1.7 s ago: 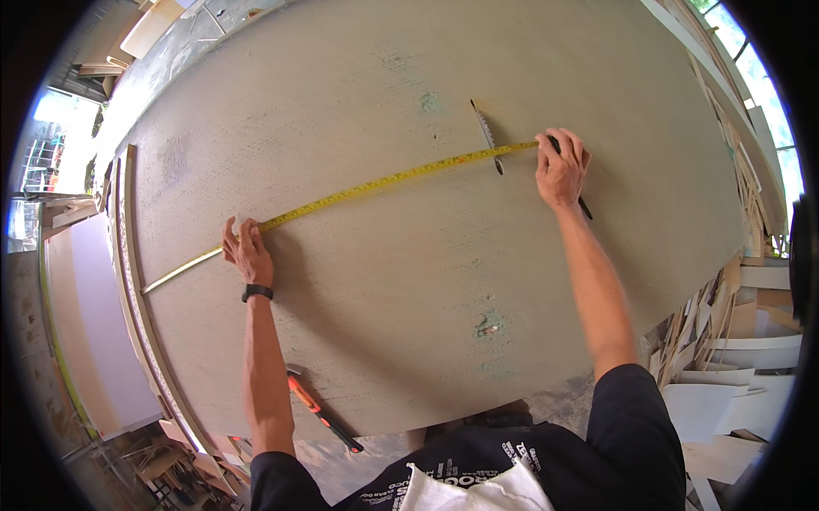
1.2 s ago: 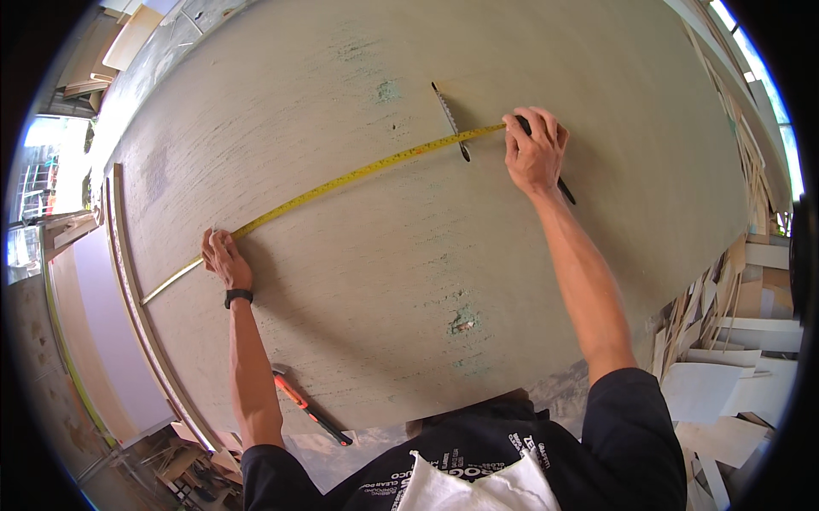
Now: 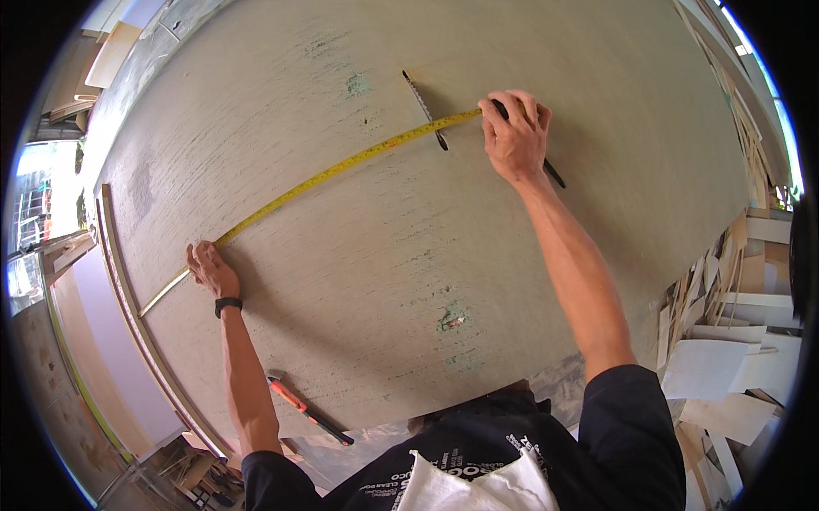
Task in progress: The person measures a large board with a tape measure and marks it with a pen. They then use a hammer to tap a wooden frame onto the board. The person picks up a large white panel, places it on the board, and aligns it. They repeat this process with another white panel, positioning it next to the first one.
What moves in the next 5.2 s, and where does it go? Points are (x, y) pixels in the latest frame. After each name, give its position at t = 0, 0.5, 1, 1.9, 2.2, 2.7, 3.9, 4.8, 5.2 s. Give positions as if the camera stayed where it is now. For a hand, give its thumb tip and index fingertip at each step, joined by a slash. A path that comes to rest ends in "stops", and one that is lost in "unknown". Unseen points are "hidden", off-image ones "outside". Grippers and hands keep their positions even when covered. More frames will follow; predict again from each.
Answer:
black tape measure with yellow blade: (502, 110) (497, 109) (499, 109) (495, 111) (494, 111) (495, 109) outside (241, 460) (213, 451)
orange and black claw hammer: (303, 408) (303, 408) (303, 408) (303, 408) (303, 408) (303, 408) (303, 408) (303, 376) (329, 354)
left hand: (209, 247)/(207, 242) (207, 248)/(204, 243) (208, 248)/(206, 246) (209, 250)/(206, 247) (208, 251)/(205, 247) (219, 248)/(215, 241) (300, 506)/(296, 492) (233, 454)/(233, 448) (215, 446)/(209, 443)
right hand: (491, 119)/(485, 106) (486, 117)/(482, 107) (488, 118)/(483, 106) (487, 117)/(482, 106) (486, 117)/(482, 107) (490, 116)/(484, 102) (303, 500)/(298, 490) (312, 405)/(317, 393) (343, 389)/(356, 382)

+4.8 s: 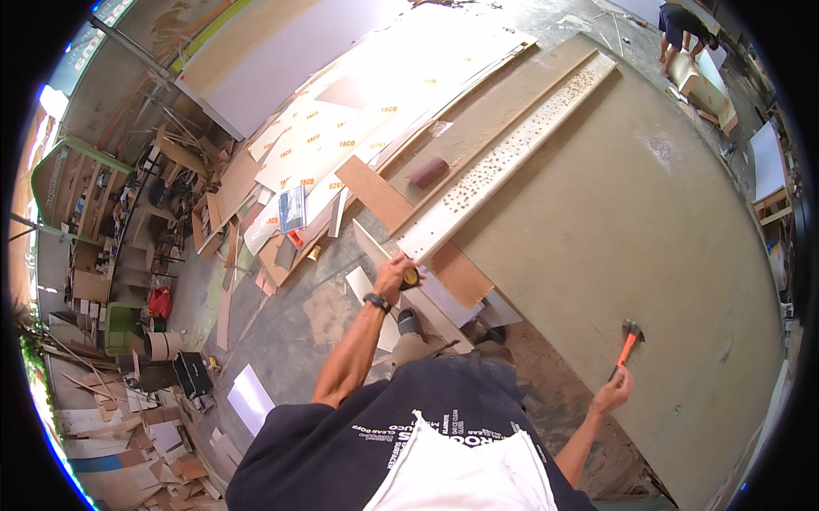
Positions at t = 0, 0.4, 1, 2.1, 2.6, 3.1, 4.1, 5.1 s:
black tape measure with yellow blade: (409, 276) (399, 225) (434, 171) stops
orange and black claw hammer: (626, 350) (628, 357) (561, 288) (509, 165) (540, 164) (542, 161) (610, 72) (581, 98)
left hand: (415, 262)/(415, 258) (408, 227)/(396, 213) (477, 193)/(471, 163) (495, 210)/(496, 174) stops
right hand: (621, 369)/(624, 367) (614, 380)/(623, 385) (537, 310)/(544, 313) (519, 195)/(526, 178) (543, 190)/(557, 180) (545, 192)/(556, 178) (595, 95)/(607, 92) (582, 117)/(592, 108)

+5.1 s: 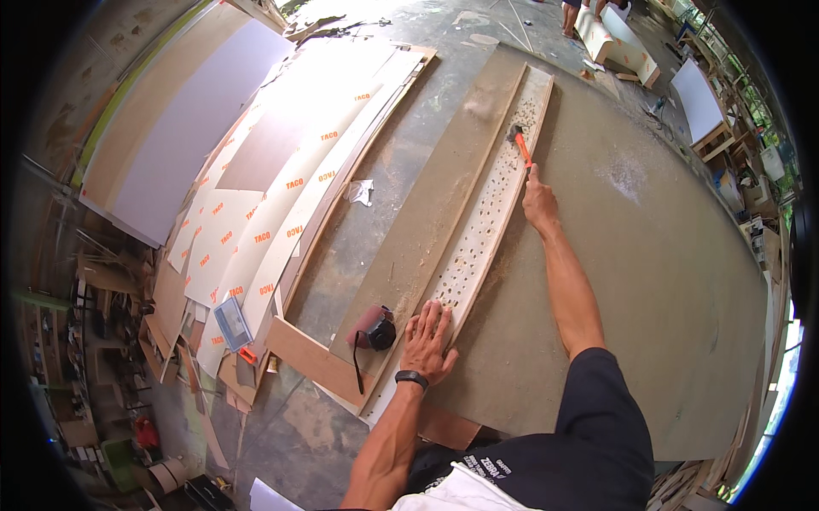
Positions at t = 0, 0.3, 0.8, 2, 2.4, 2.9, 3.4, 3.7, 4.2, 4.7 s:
orange and black claw hammer: (525, 152) (508, 183) (486, 228) (486, 228) (486, 228) (486, 228) (486, 228) (486, 228) hidden hidden
right hand: (530, 180)/(540, 161) (497, 223)/(511, 197) (493, 412)/(487, 405) unknown

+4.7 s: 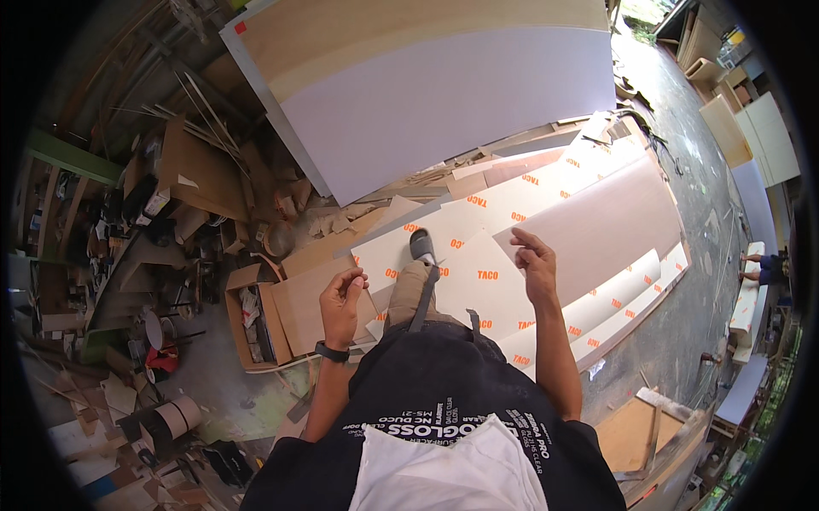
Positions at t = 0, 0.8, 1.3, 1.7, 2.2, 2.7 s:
left hand: (365, 281)/(365, 271) (451, 37)/(451, 39) (461, 61)/(459, 66) (464, 202)/(467, 207) (526, 234)/(529, 243) (482, 173)/(483, 180)
right hand: (523, 250)/(515, 234) (483, 30)/(457, 38) (465, 36)/(462, 52) (470, 56)/(469, 50) (471, 52)/(464, 40) (490, 56)/(487, 55)

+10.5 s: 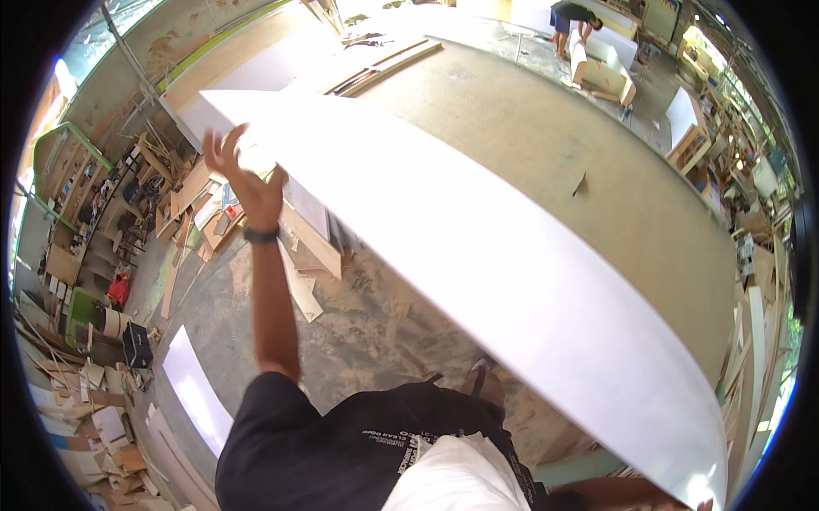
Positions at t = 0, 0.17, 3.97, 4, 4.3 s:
large white panel: (480, 255) (451, 308) (418, 237) (419, 236) (449, 260)
left hand: (272, 156)/(242, 137) (242, 266)/(268, 230) (283, 219)/(282, 215) (285, 221)/(284, 218) (321, 258)/(322, 258)
right hand: (685, 494)/(705, 488) outside (548, 471)/(548, 463) (548, 471)/(548, 463) (567, 465)/(563, 460)

